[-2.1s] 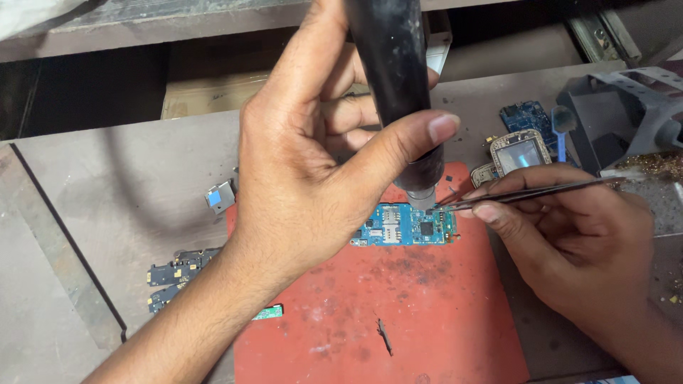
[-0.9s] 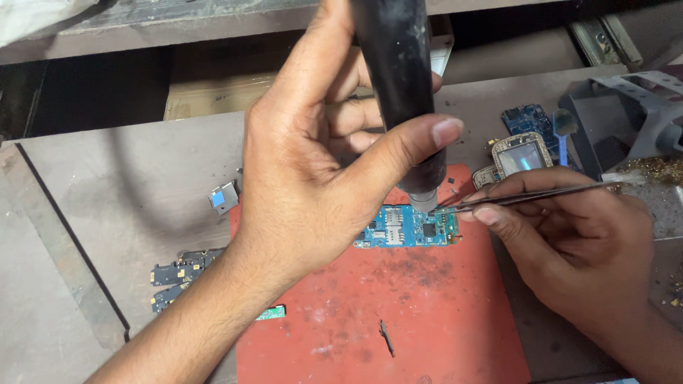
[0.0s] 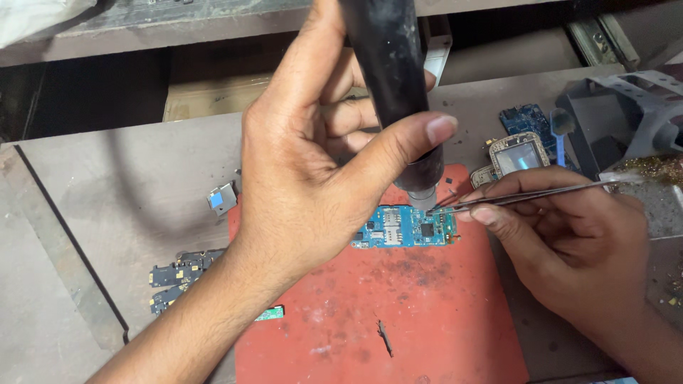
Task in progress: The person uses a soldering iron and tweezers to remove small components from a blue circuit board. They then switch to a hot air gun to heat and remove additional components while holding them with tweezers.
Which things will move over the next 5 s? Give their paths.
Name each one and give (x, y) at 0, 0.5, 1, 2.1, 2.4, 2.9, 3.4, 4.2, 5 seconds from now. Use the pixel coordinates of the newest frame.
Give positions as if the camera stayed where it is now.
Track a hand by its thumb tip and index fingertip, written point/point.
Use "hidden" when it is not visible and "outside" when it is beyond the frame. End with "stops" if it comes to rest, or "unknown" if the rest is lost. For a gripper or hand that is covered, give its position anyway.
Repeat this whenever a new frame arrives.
black hot air gun: (396, 83) (397, 83) (391, 82) (370, 86) (374, 88) (376, 86) (373, 86) (368, 83) (375, 87)
left hand: (433, 125)/outside (438, 122)/outside (428, 120)/outside (408, 95)/(358, 6) (411, 103)/(363, 15) (413, 102)/(362, 7) (415, 108)/outside (413, 105)/outside (415, 113)/outside

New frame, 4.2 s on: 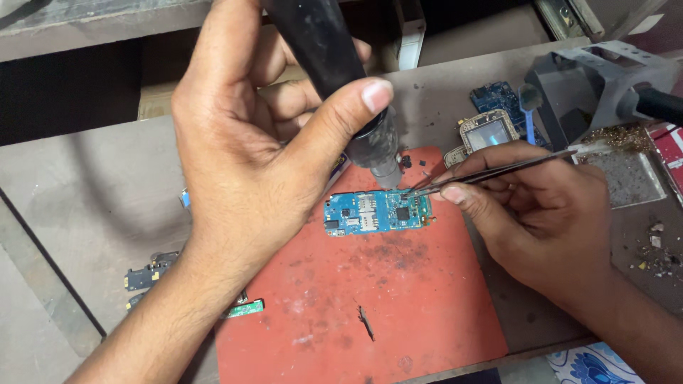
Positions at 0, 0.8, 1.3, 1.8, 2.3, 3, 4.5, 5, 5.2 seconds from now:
black hot air gun: (332, 64) (340, 67) (347, 71) (339, 66) (341, 67) (342, 67) (211, 46) (212, 42) (203, 31)
metal tweezers: (493, 173) (494, 174) (494, 173) (494, 174) (494, 174) (493, 173) (490, 174) (493, 174) (512, 166)
left hand: (378, 83)/outside (381, 91)/outside (393, 98)/outside (385, 93)/outside (386, 97)/outside (387, 96)/outside (303, 58)/outside (307, 53)/outside (287, 56)/outside
right hand: (456, 190)/(457, 172) (456, 190)/(456, 171) (458, 189)/(455, 171) (457, 190)/(457, 172) (458, 191)/(454, 173) (457, 190)/(457, 172) (453, 193)/(454, 175) (459, 191)/(458, 171) (475, 185)/(478, 161)

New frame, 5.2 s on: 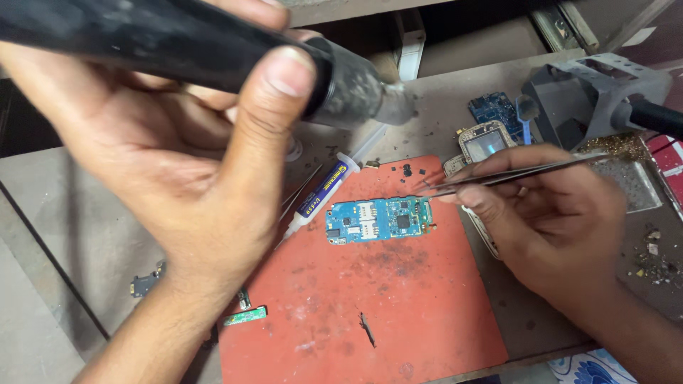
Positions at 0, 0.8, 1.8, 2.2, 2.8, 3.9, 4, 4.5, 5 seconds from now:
black hot air gun: (203, 48) (221, 53) (207, 120) (227, 127) (234, 123) (240, 124) (241, 123) (241, 125) (254, 128)
metal tweezers: (510, 175) (560, 134) (573, 165) (559, 136) (524, 147) (515, 153) (515, 153) (527, 150) (545, 183)
small black square chip: (422, 172) (422, 172) (422, 172) (422, 172) (422, 172) (422, 172) (426, 176) (428, 169) (427, 196)
left hand: (284, 71)/outside (290, 59)/outside (291, 137)/(115, 16) (314, 156)/(156, 11) (313, 147)/(170, 10) (316, 155)/(185, 22) (318, 155)/(181, 15) (317, 157)/(184, 22) (327, 162)/(185, 22)
right hand: (473, 193)/(476, 170) (512, 148)/(528, 124) (528, 181)/(539, 158) (507, 157)/(521, 132) (490, 169)/(499, 142) (481, 173)/(484, 146) (480, 171)/(486, 145) (489, 169)/(495, 144) (501, 198)/(500, 177)

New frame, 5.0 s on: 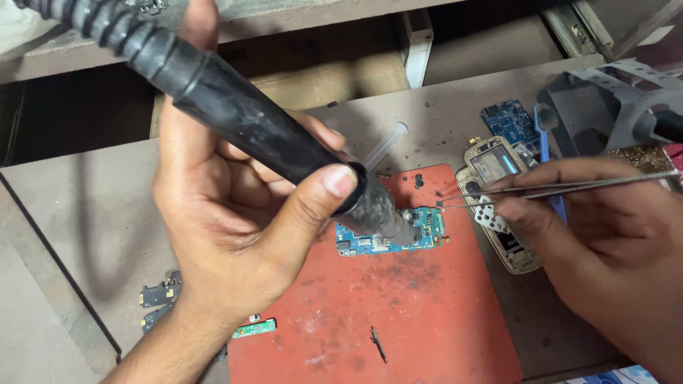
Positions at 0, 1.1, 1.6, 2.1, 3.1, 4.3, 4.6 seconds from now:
black hot air gun: (267, 133) (280, 140) (275, 139) (279, 142) (279, 141) (283, 142) (270, 138)
metal tweezers: (557, 190) (547, 201) (542, 208) (549, 209) (558, 219) (545, 220) (540, 219)
left hand: (340, 168)/(199, 26) (354, 172)/(213, 30) (347, 171)/(214, 34) (351, 178)/(224, 43) (351, 174)/(228, 40) (354, 174)/(231, 39) (347, 167)/(206, 29)
right hand: (511, 204)/(510, 182) (506, 216)/(504, 191) (503, 220)/(508, 194) (513, 220)/(519, 199) (504, 228)/(515, 208) (499, 231)/(514, 205) (493, 233)/(501, 206)

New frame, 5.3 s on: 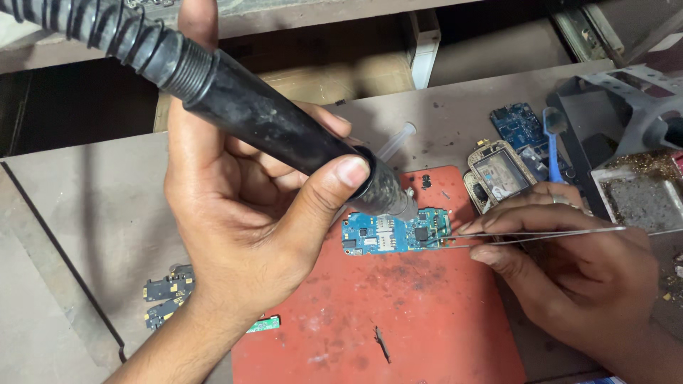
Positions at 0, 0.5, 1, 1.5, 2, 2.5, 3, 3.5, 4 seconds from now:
black hot air gun: (275, 126) (277, 127) (273, 125) (275, 128) (274, 128) (289, 139) (297, 147) (295, 143) (207, 109)
left hand: (355, 154)/(221, 27) (358, 155)/(219, 19) (353, 157)/(212, 24) (354, 159)/(212, 22) (355, 160)/(212, 19) (365, 174)/(232, 29) (369, 180)/(254, 37) (368, 176)/(241, 30) (298, 120)/(62, 9)

